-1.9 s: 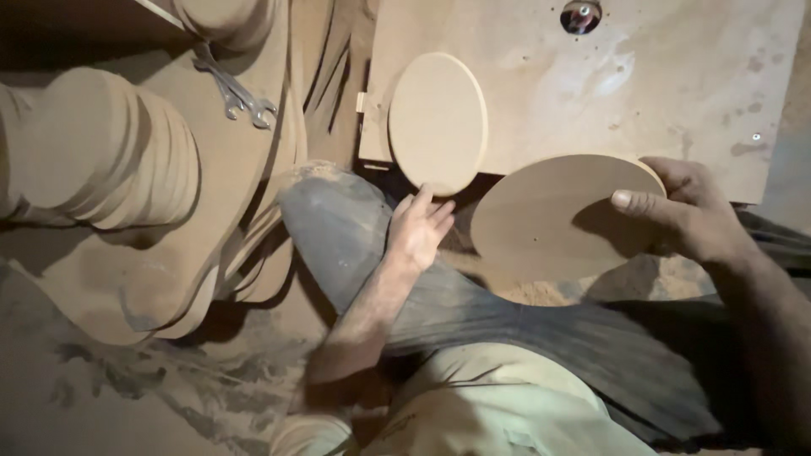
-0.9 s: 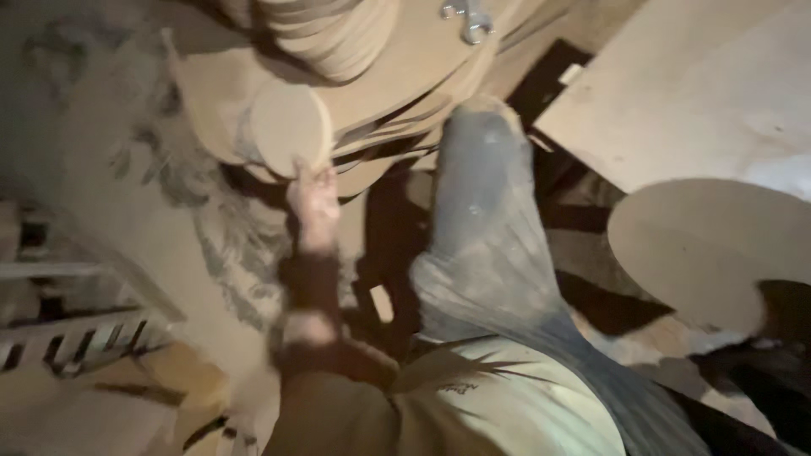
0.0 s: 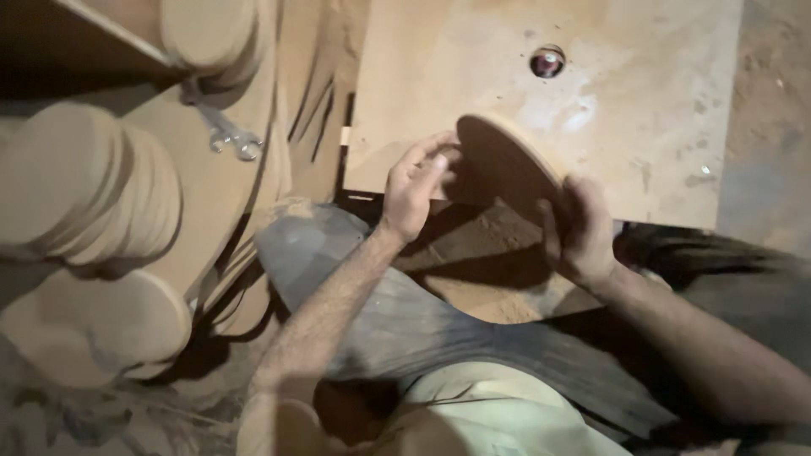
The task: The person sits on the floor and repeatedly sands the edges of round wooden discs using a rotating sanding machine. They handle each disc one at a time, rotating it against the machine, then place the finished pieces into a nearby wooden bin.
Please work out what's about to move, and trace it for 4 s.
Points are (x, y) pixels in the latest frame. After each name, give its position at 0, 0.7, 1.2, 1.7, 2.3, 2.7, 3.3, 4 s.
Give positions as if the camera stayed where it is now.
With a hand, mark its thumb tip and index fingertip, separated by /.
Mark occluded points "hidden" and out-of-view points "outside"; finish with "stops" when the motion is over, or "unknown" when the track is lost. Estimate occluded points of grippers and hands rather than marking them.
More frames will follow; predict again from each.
oval wooden disc: (513, 167) (518, 152) (522, 142) (521, 138) (511, 119) (509, 117) (505, 115) (498, 113)
left hand: (437, 159)/(444, 131) (472, 198)/(507, 119) (478, 188)/(508, 114) (487, 190)/(504, 107) (482, 166)/(495, 98) (478, 168)/(498, 93) (482, 168)/(482, 90) (478, 159)/(466, 102)
right hand: (549, 201)/(565, 178) (512, 224)/(548, 160) (512, 218)/(548, 163) (520, 214)/(549, 153) (494, 169)/(503, 116) (493, 125)/(513, 90) (483, 119)/(486, 87) (465, 100)/(488, 66)

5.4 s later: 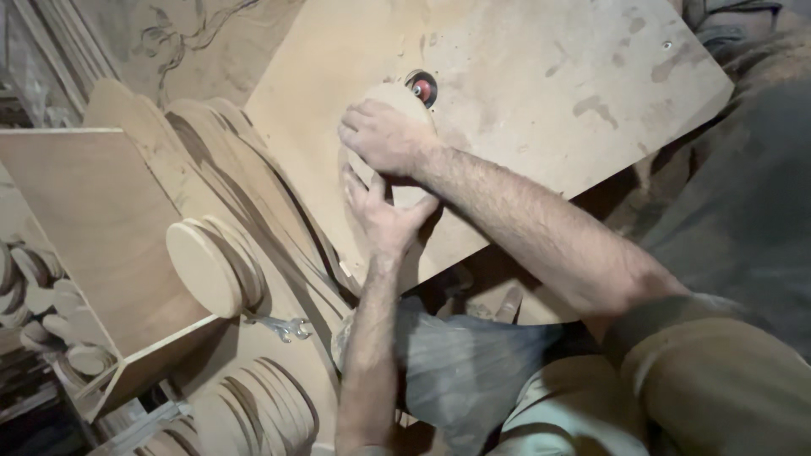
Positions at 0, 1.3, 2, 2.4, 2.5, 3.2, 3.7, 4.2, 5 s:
oval wooden disc: (393, 146) (385, 190) (379, 240) (379, 239) (379, 234) (402, 187) (423, 176) (418, 167) (404, 151)
left hand: (437, 194)/(387, 157) (430, 215)/(369, 176) (325, 296)/(367, 220) (319, 299)/(362, 218) (319, 297)/(357, 219) (444, 229)/(394, 187) (425, 236)/(386, 180) (428, 219)/(397, 157) (447, 197)/(377, 158)
right hand: (363, 151)/(353, 136) (390, 223)/(364, 216) (457, 275)/(412, 269) (460, 280)/(416, 272) (461, 277)/(416, 268) (450, 229)/(441, 209) (398, 186)/(386, 152) (384, 172)/(378, 137) (375, 166)/(360, 140)

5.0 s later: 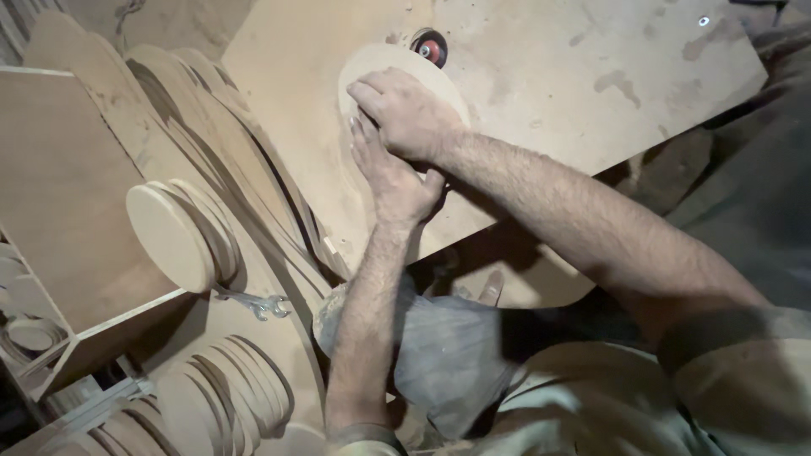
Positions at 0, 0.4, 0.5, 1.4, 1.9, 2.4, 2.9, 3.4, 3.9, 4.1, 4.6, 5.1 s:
oval wooden disc: (403, 106) (392, 104) (392, 102) (407, 116) (413, 114) (409, 121) (410, 119) (394, 117) (396, 104) (388, 104) (389, 103) (379, 106)
left hand: (445, 161)/(373, 112) (437, 146)/(358, 107) (434, 146)/(356, 105) (399, 177)/(356, 75) (432, 176)/(358, 98) (453, 174)/(357, 122) (451, 173)/(356, 123) (437, 166)/(347, 136) (408, 130)/(341, 138) (438, 150)/(360, 118) (438, 153)/(373, 108) (434, 149)/(360, 119)
right hand: (370, 121)/(354, 91) (363, 115)/(346, 86) (367, 113)/(347, 83) (361, 94)/(351, 81) (360, 99)/(348, 81) (359, 105)/(344, 88) (358, 107)/(344, 80) (347, 112)/(329, 92) (355, 83)/(337, 57) (361, 82)/(339, 57) (358, 73)/(334, 65) (341, 63)/(318, 52)

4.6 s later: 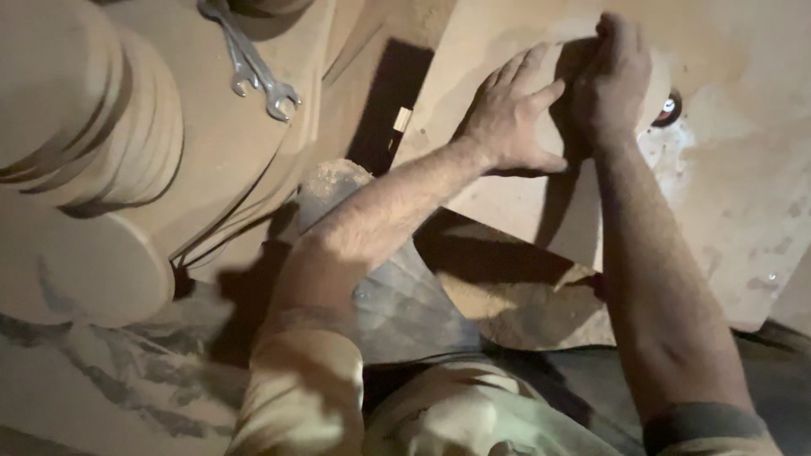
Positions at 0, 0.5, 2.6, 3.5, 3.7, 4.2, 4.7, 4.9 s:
oval wooden disc: (580, 95) (578, 88) (577, 82) (596, 85) (600, 86) (523, 140) (524, 212) (554, 218)
left hand: (555, 163)/(558, 81) (564, 158)/(557, 76) (529, 91)/(533, 36) (544, 118)/(562, 6) (555, 144)/(541, 51) (502, 223)/(501, 132) (512, 194)/(497, 155) (531, 167)/(535, 152)
right hand: (597, 51)/(601, 24) (603, 29)/(606, 1) unknown

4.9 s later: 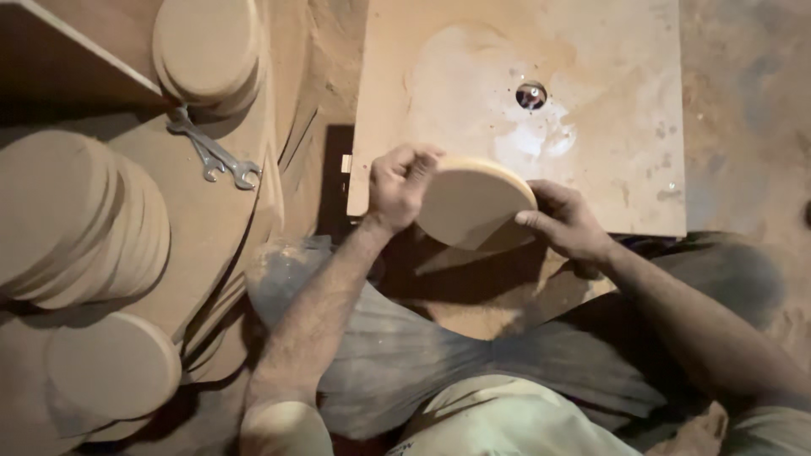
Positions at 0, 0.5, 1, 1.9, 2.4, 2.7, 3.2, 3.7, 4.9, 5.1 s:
oval wooden disc: (114, 365) (114, 365) (114, 365) (114, 365) (114, 365) (114, 365) (59, 348) (14, 365) (350, 56) outside
oval wooden disc: (473, 203) (494, 189) (511, 168) (497, 172) (500, 166) (465, 176) (461, 179) (465, 167) (370, 33) outside
left hand: (435, 163)/(438, 155) (435, 158)/(445, 133) (455, 189)/(459, 118) (437, 167)/(445, 128) (453, 165)/(459, 122) (396, 173)/(386, 144) (169, 337)/(91, 378) (121, 403)/(99, 384) (348, 118)/(314, 99) (191, 78)/(133, 86)
right hand: (516, 215)/(507, 189) (550, 203)/(535, 182) (583, 184)/(544, 173) (564, 198)/(537, 179) (564, 192)/(546, 179) (523, 186)/(522, 188) (526, 177)/(511, 177) (530, 166)/(497, 169) (420, 62)/(413, 32) outside

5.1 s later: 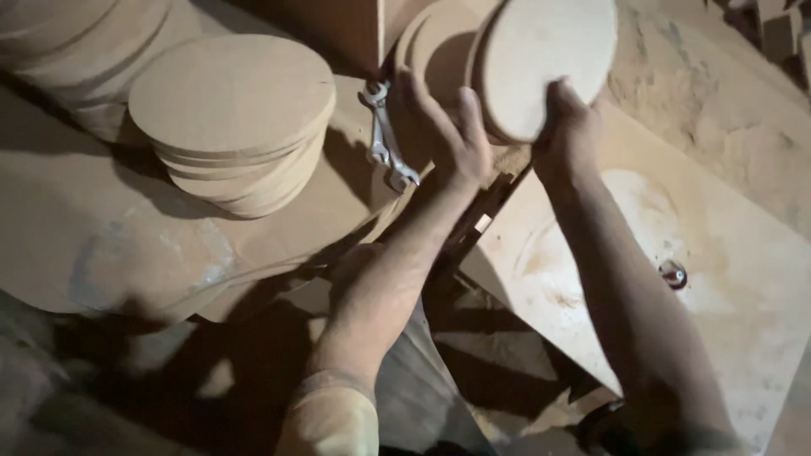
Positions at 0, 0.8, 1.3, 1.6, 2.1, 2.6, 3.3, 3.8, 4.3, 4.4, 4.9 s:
oval wooden disc: (530, 70) (468, 67) hidden hidden hidden hidden hidden hidden hidden hidden hidden
oval wooden disc: (547, 57) (453, 57) stops
oval wooden disc: (232, 94) (232, 94) (232, 94) (232, 94) (232, 94) (232, 94) (261, 135) (240, 126) (512, 198) (627, 254) (790, 339)
square-topped sanding machine table: (659, 279) (659, 279) (645, 263) (619, 267) (613, 259) (634, 287) stops
left hand: (466, 98)/(414, 73) (400, 78)/(383, 77) (519, 210)/(488, 186) (507, 206)/(483, 197) (491, 206)/(477, 211) (372, 182)/(347, 141) (292, 170)/(270, 134) (236, 118)/(219, 102) (370, 103)/(375, 82) (484, 153)/(496, 136) (643, 274)/(645, 233)
right hand: (562, 91)/(564, 71) (536, 85)/(517, 79) (790, 319)/(782, 328) (752, 336)/(741, 355) (744, 330)/(735, 346) (693, 310)/(690, 317) (707, 380)/(711, 375) unknown

